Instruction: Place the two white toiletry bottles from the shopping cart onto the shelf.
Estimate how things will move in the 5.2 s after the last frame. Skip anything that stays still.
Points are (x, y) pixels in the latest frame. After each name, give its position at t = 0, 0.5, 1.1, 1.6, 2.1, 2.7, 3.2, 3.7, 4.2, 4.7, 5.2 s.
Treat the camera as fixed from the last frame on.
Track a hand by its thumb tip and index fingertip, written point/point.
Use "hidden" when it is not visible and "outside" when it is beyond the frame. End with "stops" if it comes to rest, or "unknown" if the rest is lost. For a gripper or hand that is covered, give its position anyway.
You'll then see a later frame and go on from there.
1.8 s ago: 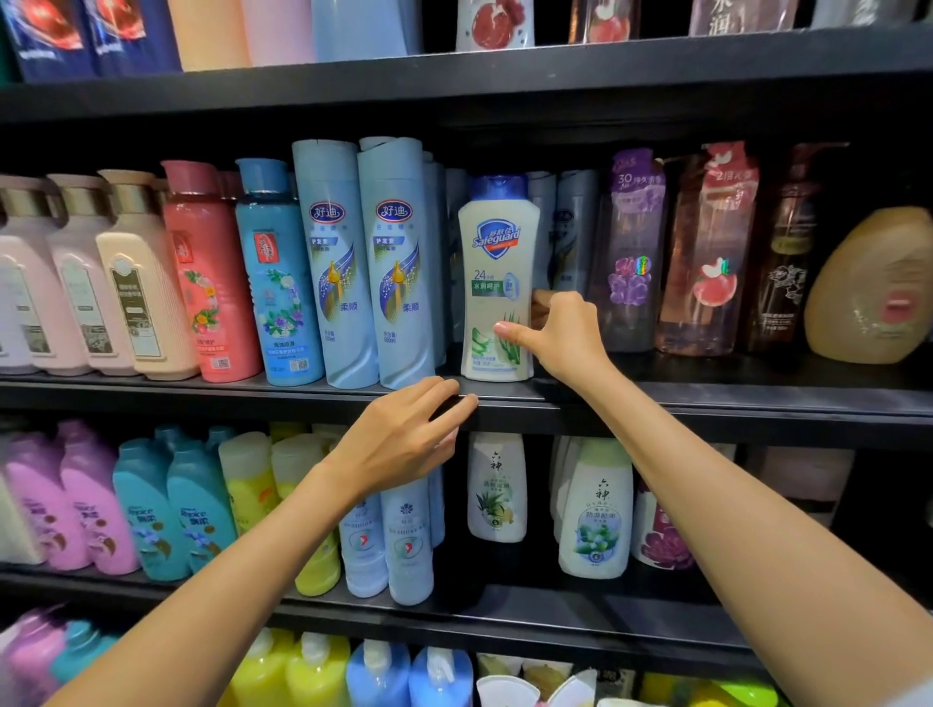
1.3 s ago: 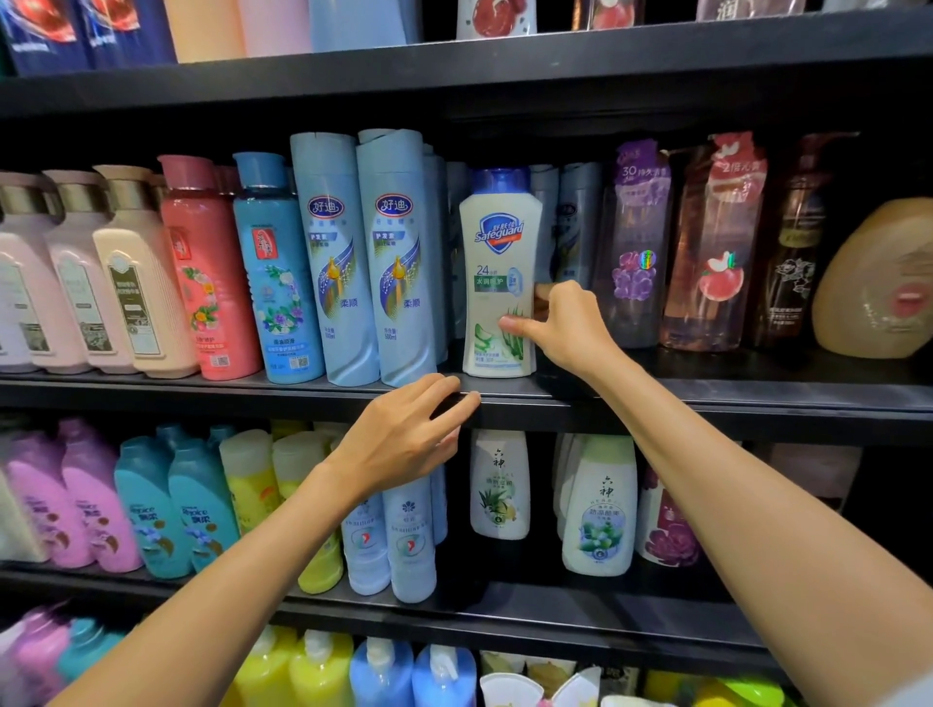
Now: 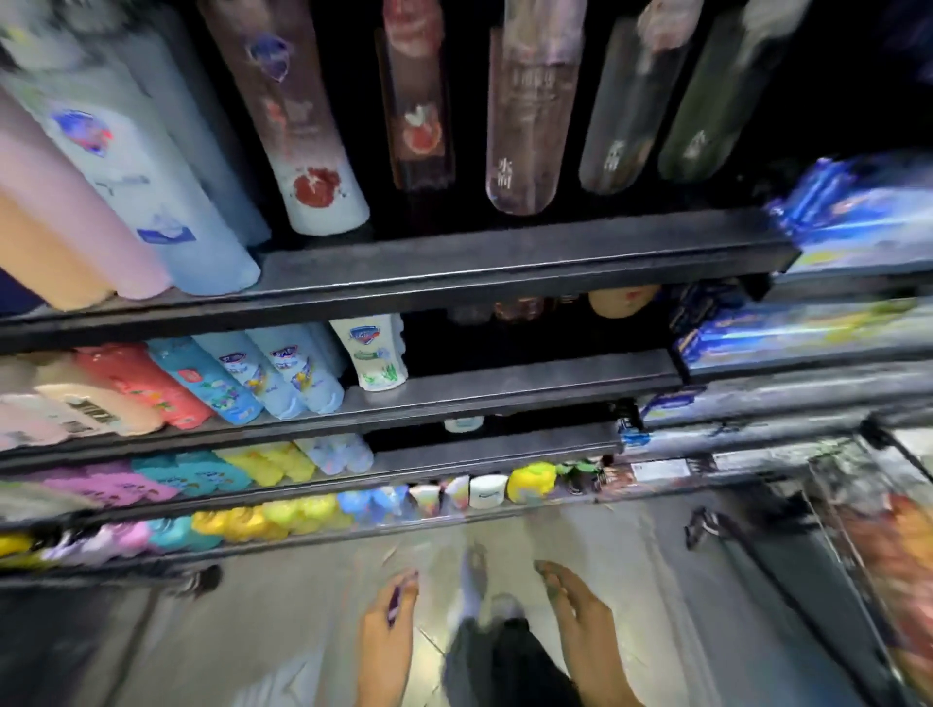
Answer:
white bottle with green cap: hidden (909, 445) (909, 445) (909, 445) (909, 445) (920, 446) (887, 458) (884, 457) (877, 460) (896, 479) outside
left hand: (411, 587)/(422, 577) (583, 638)/(578, 568) outside outside outside outside outside (929, 463)/outside (926, 451)/(927, 430) outside outside
right hand: (545, 584)/(529, 571) outside/(727, 662) outside outside outside outside outside outside outside outside outside

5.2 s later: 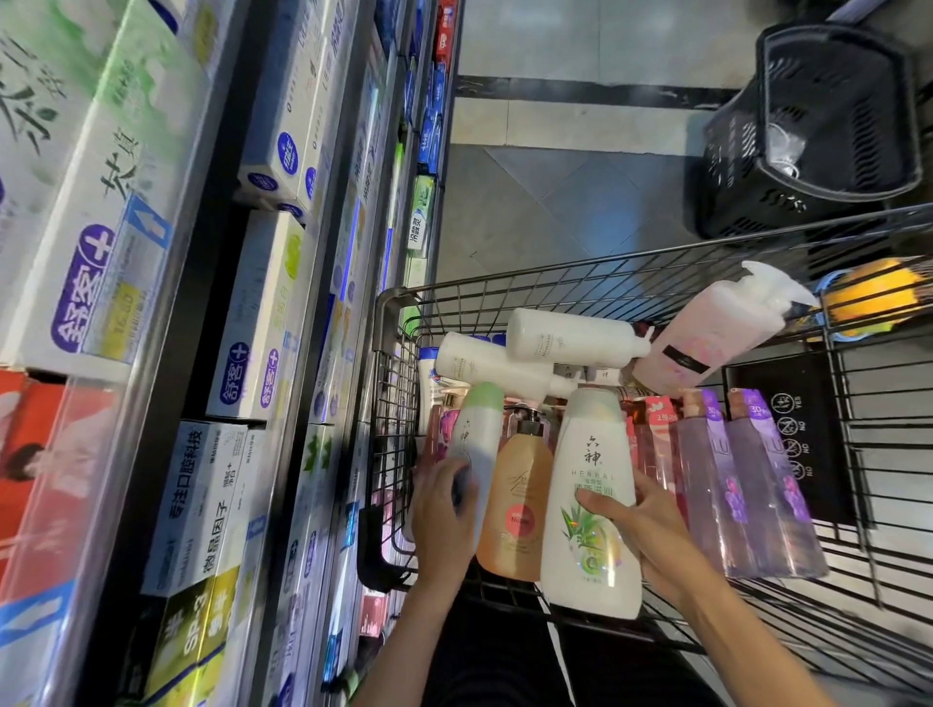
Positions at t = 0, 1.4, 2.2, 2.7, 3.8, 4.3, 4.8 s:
white herbal bottle with gold cap: (592, 501) (616, 505) outside outside outside outside outside
white bottle with green cap: (472, 459) (476, 487) outside outside outside outside outside
left hand: (479, 479)/(469, 462) (498, 495)/(493, 498) outside outside outside outside outside
right hand: (576, 504)/(583, 472) (603, 548)/(580, 473) outside outside outside outside outside

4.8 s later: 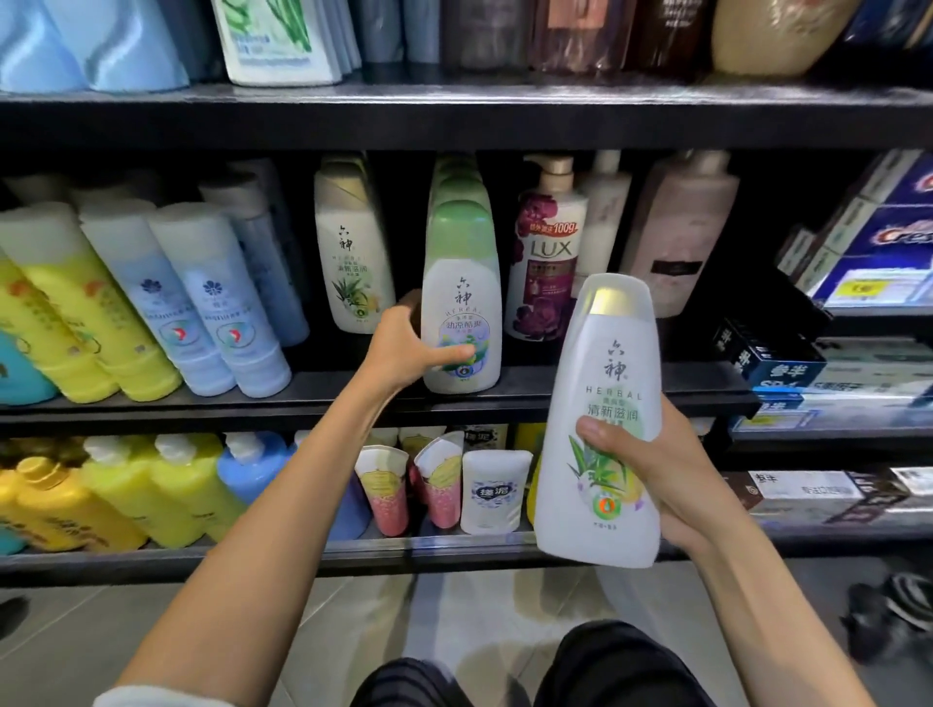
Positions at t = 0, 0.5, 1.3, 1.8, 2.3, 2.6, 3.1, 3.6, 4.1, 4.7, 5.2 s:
white herbal bottle with gold cap: (604, 421) (586, 416) (555, 419) (389, 359) (312, 300) (318, 294) (327, 289) (333, 281) (334, 280) (344, 246) (344, 246)
left hand: (472, 354)/(449, 317) (465, 348)/(441, 328) (428, 349)/(401, 331) (305, 416)/(310, 395) (301, 414)/(309, 397) (301, 418)/(309, 402) (305, 421)/(309, 395) (304, 426)/(309, 396) (302, 431)/(310, 399) (352, 391)/(353, 384) unknown
right hand: (585, 437)/(584, 394) (569, 433)/(571, 392) (547, 430)/(544, 394) (387, 400)/(417, 338) (308, 337)/(336, 301) (319, 333)/(333, 319) (326, 331)/(367, 306) (337, 333)/(377, 315) (341, 344)/(388, 318) (463, 413)/(452, 412) unknown

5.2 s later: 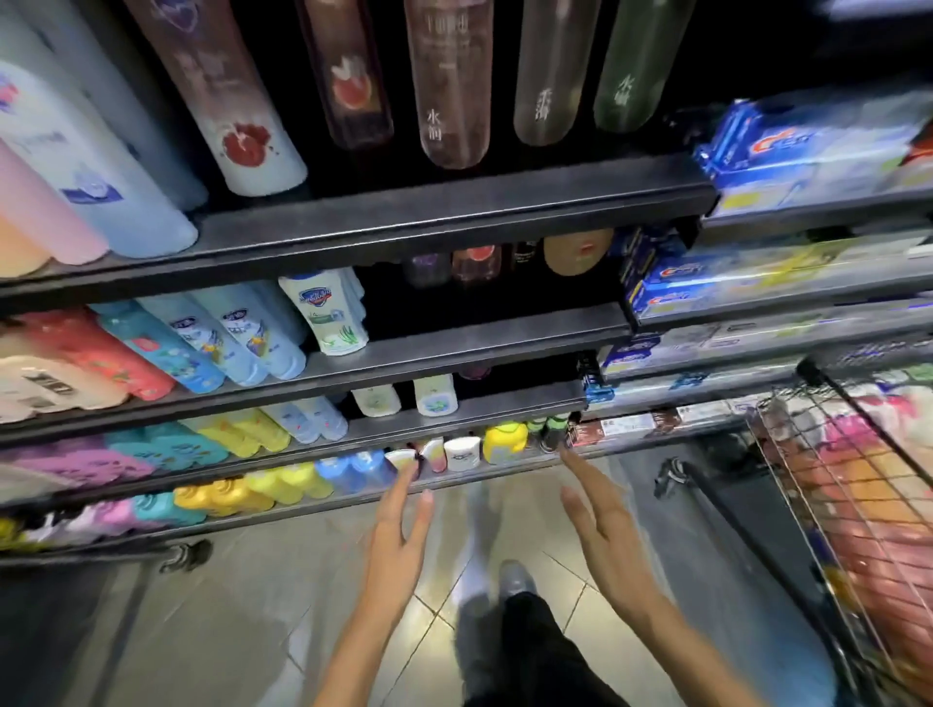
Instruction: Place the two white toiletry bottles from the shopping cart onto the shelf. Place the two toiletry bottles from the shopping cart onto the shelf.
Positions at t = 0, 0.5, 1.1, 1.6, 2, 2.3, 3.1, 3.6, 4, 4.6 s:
pink and white LUX pump bottle: (863, 423) (863, 423) (863, 423) (863, 423) (870, 426) (838, 437) (877, 402) (931, 379) outside (810, 404)
amber teardrop pump bottle: (889, 478) (889, 478) (889, 478) (889, 478) (905, 497) (888, 509) (883, 500) outside outside (878, 430)
left hand: (430, 495)/(425, 462) (652, 589)/(639, 528) outside outside (922, 428)/(890, 397) (873, 446)/(851, 410) outside/(916, 399) outside outside outside/(846, 366)
right hand: (563, 491)/(558, 451) (797, 648)/(801, 599) outside outside outside outside outside/(919, 489) outside outside outside

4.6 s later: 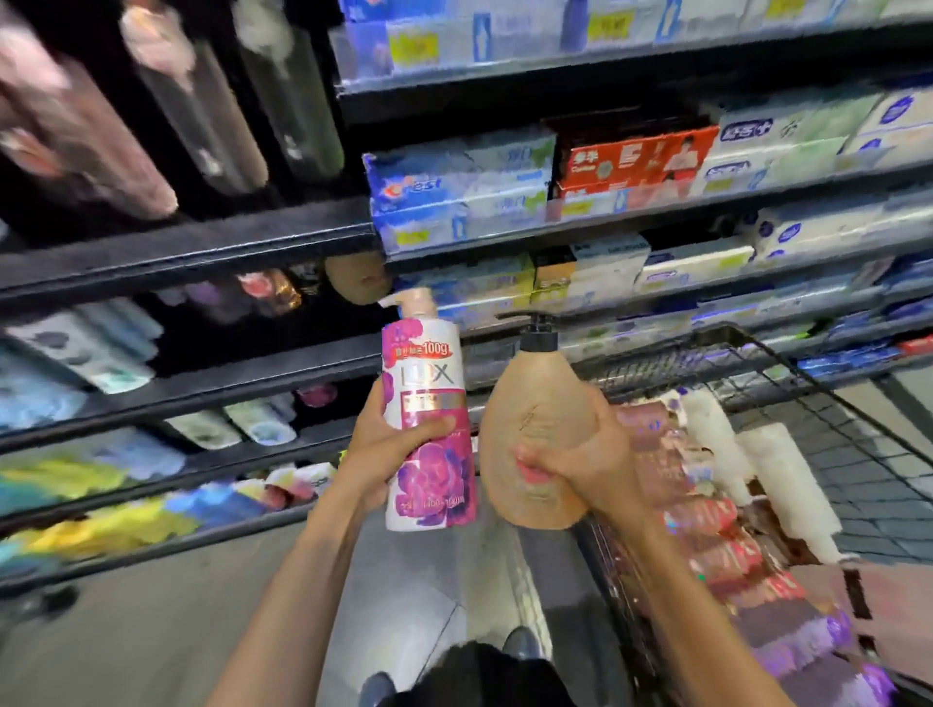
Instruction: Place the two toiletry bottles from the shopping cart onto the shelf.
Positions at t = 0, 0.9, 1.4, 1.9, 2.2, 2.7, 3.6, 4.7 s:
pink and white LUX pump bottle: (427, 417) (80, 563) (117, 492) (238, 504) (292, 475) (309, 410) stops
amber teardrop pump bottle: (538, 434) (259, 514) (293, 454) (345, 471) (358, 464) stops
left hand: (465, 439)/(430, 381) (70, 566)/(58, 532) (110, 488)/(98, 463) (245, 513)/(233, 483) (300, 492)/(298, 470) (324, 428)/(312, 415) (320, 418)/(290, 398) (315, 418)/(292, 401)
right hand: (518, 457)/(557, 397) (207, 537)/(254, 482) (256, 467)/(286, 428) (324, 486)/(345, 450) (340, 483)/(358, 451) (358, 483)/(371, 455) (349, 482)/(362, 453) (352, 482)/(363, 454)

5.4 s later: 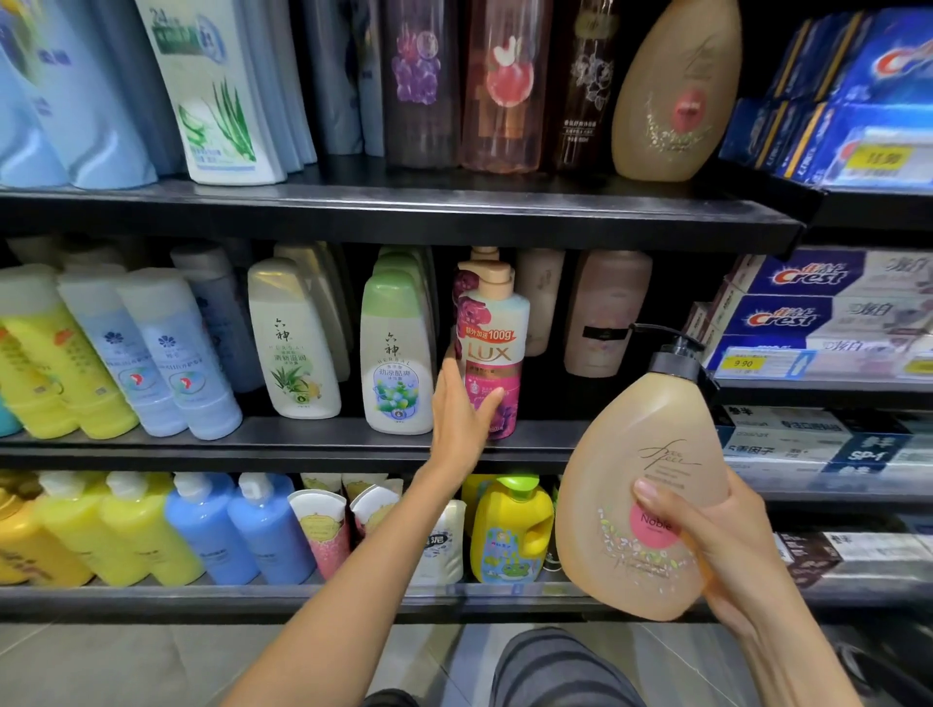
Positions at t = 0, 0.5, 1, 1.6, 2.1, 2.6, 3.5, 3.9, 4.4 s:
amber teardrop pump bottle: (641, 493) (748, 353) outside (704, 86) (704, 88) (697, 90) (711, 89) stops
left hand: (498, 387)/(458, 353) (522, 209)/(529, 181) (505, 231)/(512, 209) (497, 232)/(514, 215) (500, 233)/(524, 205) (500, 235)/(523, 205) (502, 233)/(524, 202) (502, 232)/(524, 201) (496, 237)/(513, 212)
right hand: (645, 507)/(646, 457) (754, 390)/(754, 312) outside (677, 91)/(743, 31) (697, 93)/(777, 31) (690, 105)/(736, 80) (692, 104)/(748, 67) (698, 102)/(751, 61) (703, 112)/(748, 94)

